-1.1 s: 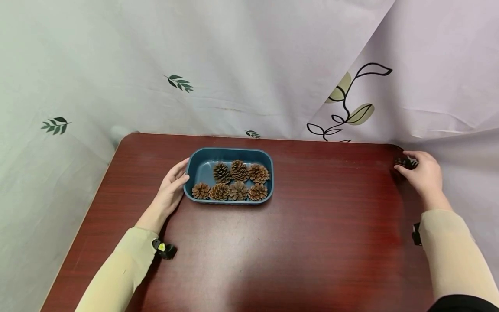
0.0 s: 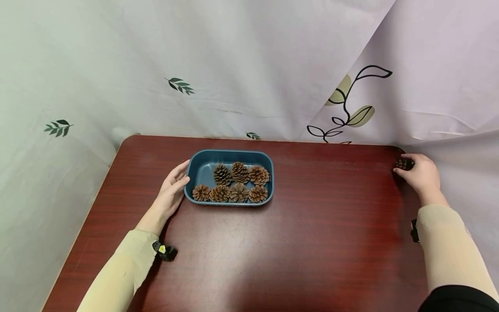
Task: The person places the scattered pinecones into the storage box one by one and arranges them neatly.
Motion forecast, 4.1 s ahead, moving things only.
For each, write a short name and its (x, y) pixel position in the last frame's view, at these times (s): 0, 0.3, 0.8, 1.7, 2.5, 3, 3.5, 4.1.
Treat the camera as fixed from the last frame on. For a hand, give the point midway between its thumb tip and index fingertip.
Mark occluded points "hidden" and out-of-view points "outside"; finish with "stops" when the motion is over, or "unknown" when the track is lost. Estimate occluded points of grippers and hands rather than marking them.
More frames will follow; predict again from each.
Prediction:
brown pinecone: (404, 164) (405, 164) (404, 161) (386, 154) (365, 151) (354, 152) (340, 154) (323, 156)
right hand: (402, 163) (402, 163) (400, 159) (379, 152) (355, 148) (344, 149) (330, 149) (312, 151)

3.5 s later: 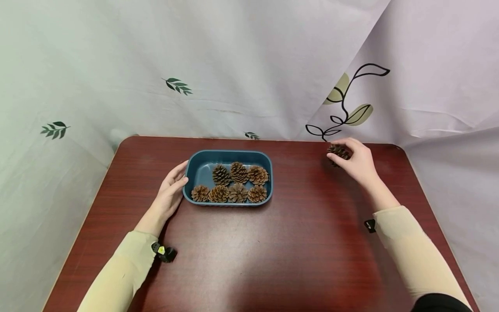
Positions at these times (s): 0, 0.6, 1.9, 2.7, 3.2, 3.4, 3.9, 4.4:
brown pinecone: (339, 153) (322, 154) (289, 155) (266, 153) (251, 155) (244, 155) (224, 159) (205, 165)
right hand: (329, 148) (311, 150) (277, 148) (254, 147) (237, 150) (229, 151) (208, 155) (190, 159)

